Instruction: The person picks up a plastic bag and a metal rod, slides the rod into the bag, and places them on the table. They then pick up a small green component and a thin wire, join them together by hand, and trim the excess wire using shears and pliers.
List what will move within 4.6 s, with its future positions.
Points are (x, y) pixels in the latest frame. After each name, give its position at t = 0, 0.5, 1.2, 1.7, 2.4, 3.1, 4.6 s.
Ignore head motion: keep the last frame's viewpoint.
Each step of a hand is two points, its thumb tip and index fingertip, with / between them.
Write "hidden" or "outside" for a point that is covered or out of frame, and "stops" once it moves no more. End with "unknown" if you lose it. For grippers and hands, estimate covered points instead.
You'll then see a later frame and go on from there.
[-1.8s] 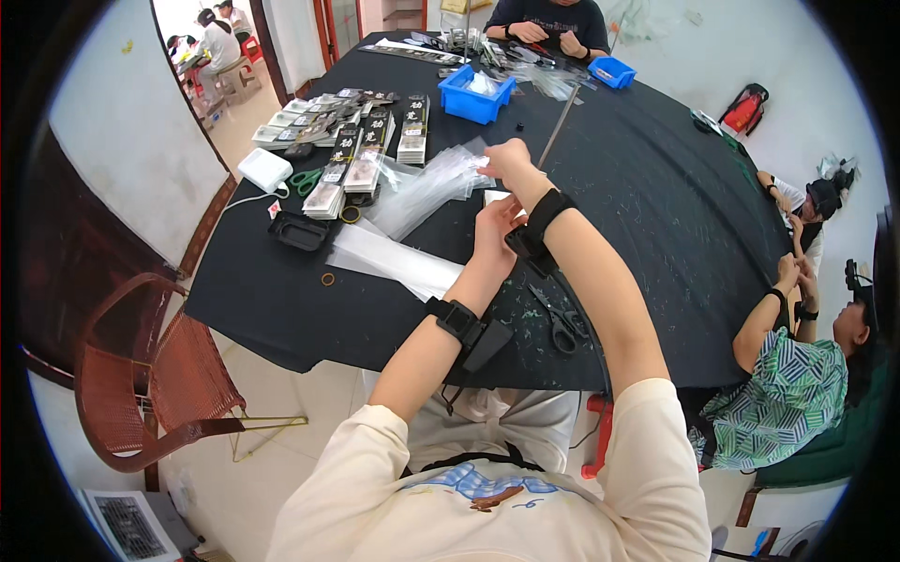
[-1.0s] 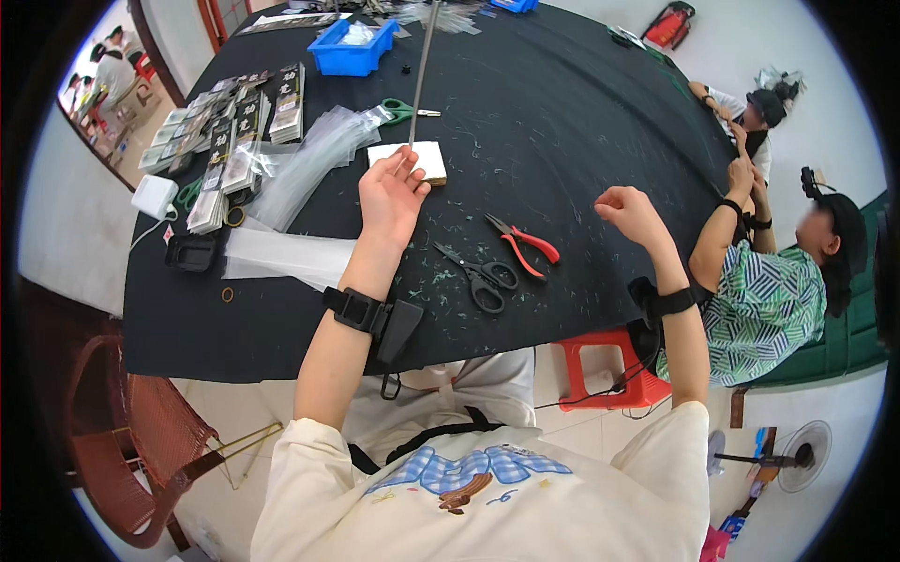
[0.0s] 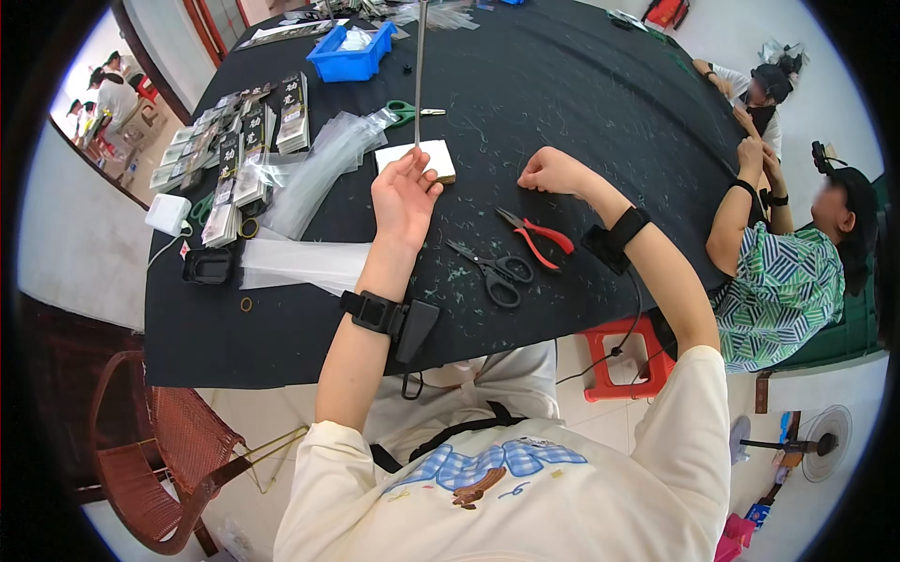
thin green fishing line with small hooks: hidden hidden (484, 165) (472, 148) (475, 140) (472, 160) (449, 212)
right hand: (521, 182)/(527, 184) (530, 143)/(529, 152) (526, 172)/(538, 168) (514, 146)/(518, 156) (520, 145)/(517, 132) (516, 171)/(519, 170) (466, 183)/(475, 179)

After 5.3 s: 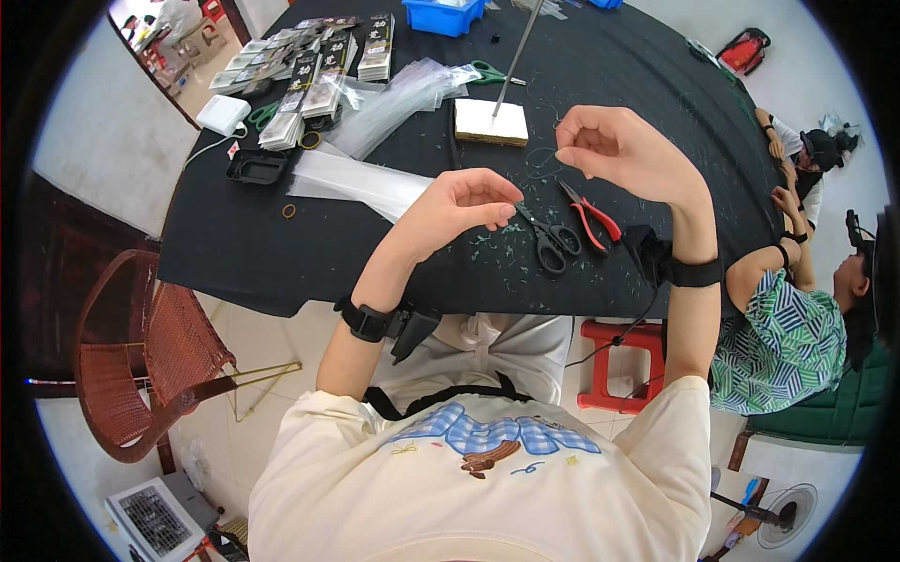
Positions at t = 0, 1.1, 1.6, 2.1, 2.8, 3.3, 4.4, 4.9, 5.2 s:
thin green fishing line with small hooks: (540, 164) (541, 176) (535, 183) (529, 178) (523, 174) (519, 175) (516, 187) (545, 188) (557, 199)
left hand: (514, 210)/(518, 201) (506, 194)/(503, 178) (522, 197)/(521, 180) (522, 200)/(521, 184) (519, 200)/(518, 184) (518, 205)/(516, 187) (508, 196)/(506, 182) (498, 197)/(499, 182) (494, 196)/(497, 181)
right hand: (566, 157)/(572, 155) (570, 180)/(574, 177) (551, 193)/(547, 190) (548, 177)/(542, 180) (551, 171)/(538, 174) (551, 174)/(537, 177) (553, 176)/(535, 181) (609, 183)/(600, 187) (624, 197)/(619, 202)

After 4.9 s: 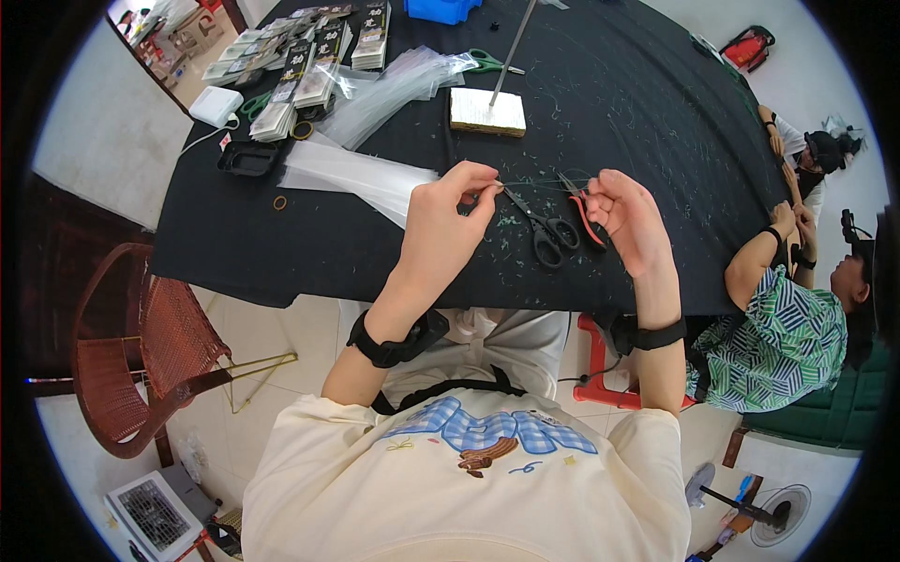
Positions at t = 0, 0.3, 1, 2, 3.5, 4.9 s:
thin green fishing line with small hooks: (541, 181) (554, 193) (519, 192) (524, 201) (563, 187) (529, 161)
left hand: (492, 189)/(494, 174) (488, 189)/(491, 173) (502, 198)/(509, 179) (515, 204)/(516, 193) (530, 193)/(539, 180) (472, 149)/(447, 98)
right hand: (608, 177)/(599, 181) (624, 191)/(618, 196) (531, 214)/(531, 190) (539, 219)/(541, 203) (584, 176)/(576, 168) (579, 177)/(575, 179)

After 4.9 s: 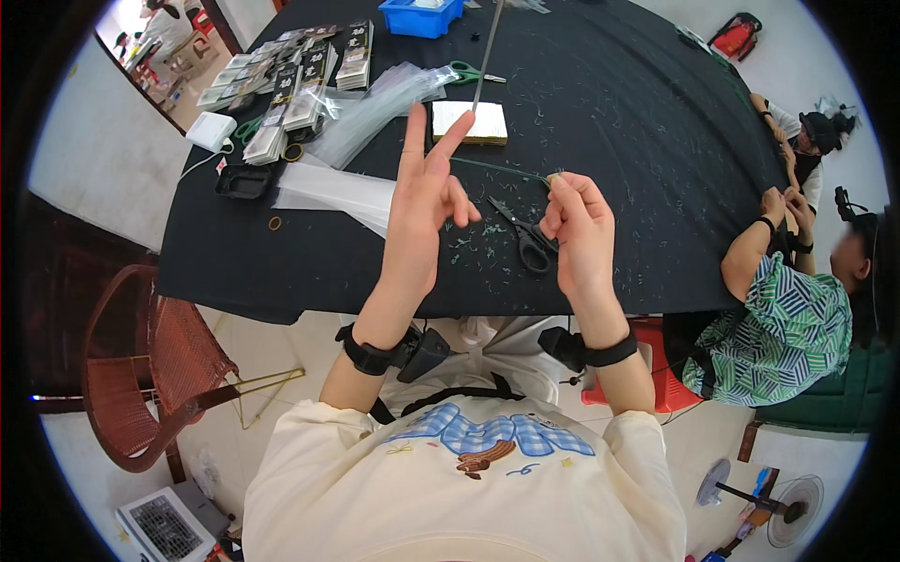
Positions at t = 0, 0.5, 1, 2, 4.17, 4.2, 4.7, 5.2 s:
thin green fishing line with small hooks: (503, 169) (501, 204) (533, 213) (524, 223) (474, 211) (472, 213) (454, 233) (444, 244)
left hand: (442, 161)/(420, 114) (387, 149)/(422, 106) (518, 220)/(523, 209) (517, 223)/(515, 217) (470, 207)/(469, 204) (467, 209)/(467, 207) (449, 226)/(447, 226) (436, 232)/(434, 232)
right hand: (557, 180)/(554, 182) (534, 219)/(529, 220) (537, 225)/(535, 222) (526, 238)/(533, 229) (485, 256)/(476, 238) (490, 257)/(481, 237) (463, 265)/(463, 253) (458, 267)/(459, 262)

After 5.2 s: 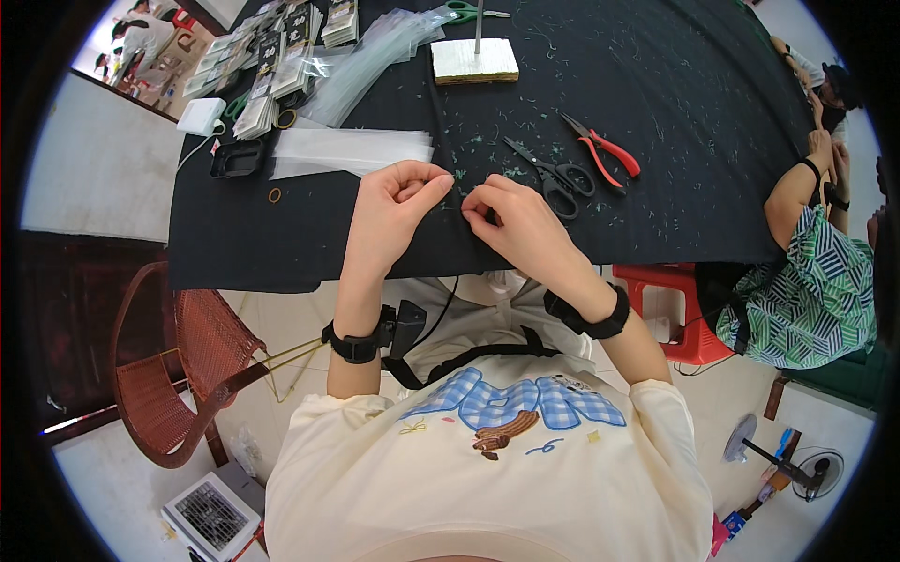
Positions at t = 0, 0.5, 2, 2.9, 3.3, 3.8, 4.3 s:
thin green fishing line with small hooks: (457, 194) (470, 194) (500, 201) (508, 203) (508, 206) (513, 199) (491, 199)
left hand: (446, 183)/(445, 182) (461, 189)/(462, 190) (484, 192)/(492, 199) (500, 205)/(501, 204) (502, 209)/(500, 207) (489, 187)/(500, 197) (374, 142)/(398, 115)
right hand: (476, 218)/(476, 213) (485, 219)/(489, 209) (516, 210)/(509, 200) (523, 202)/(519, 195) (525, 210)/(523, 202) (527, 207)/(528, 202) (539, 215)/(542, 216)

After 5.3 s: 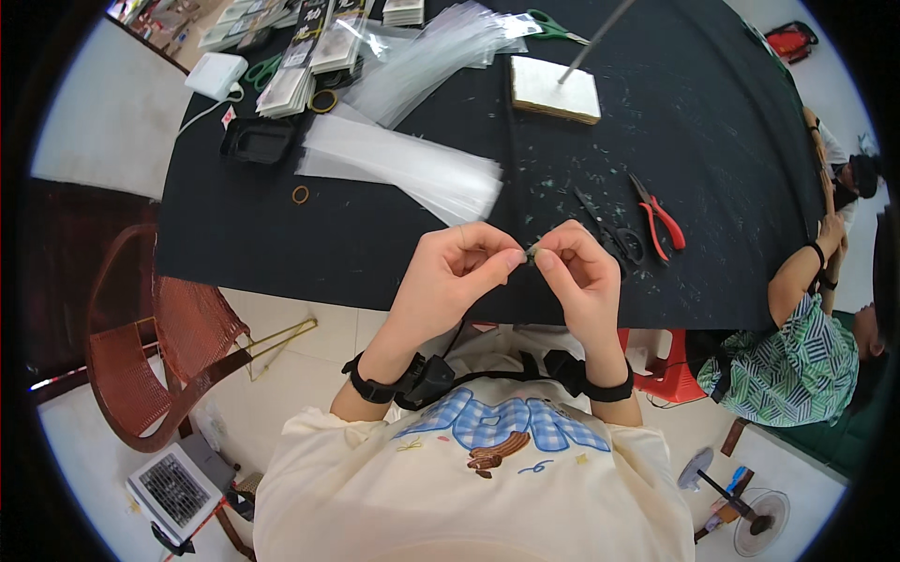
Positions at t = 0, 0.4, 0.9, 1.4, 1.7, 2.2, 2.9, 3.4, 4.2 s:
thin green fishing line with small hooks: (530, 253) (457, 229) (435, 233) (439, 232) (433, 231) (428, 233) (428, 240) (428, 237) (428, 231)
left hand: (515, 258)/(517, 257) (437, 244)/(438, 242) (421, 246)/(421, 246) stops
right hand: (538, 254)/(536, 251) (472, 242)/(471, 219) (443, 242)/(444, 229) (454, 233)/(457, 228) (444, 234)/(447, 229) (441, 239)/(443, 236) (432, 241)/(440, 237) stops

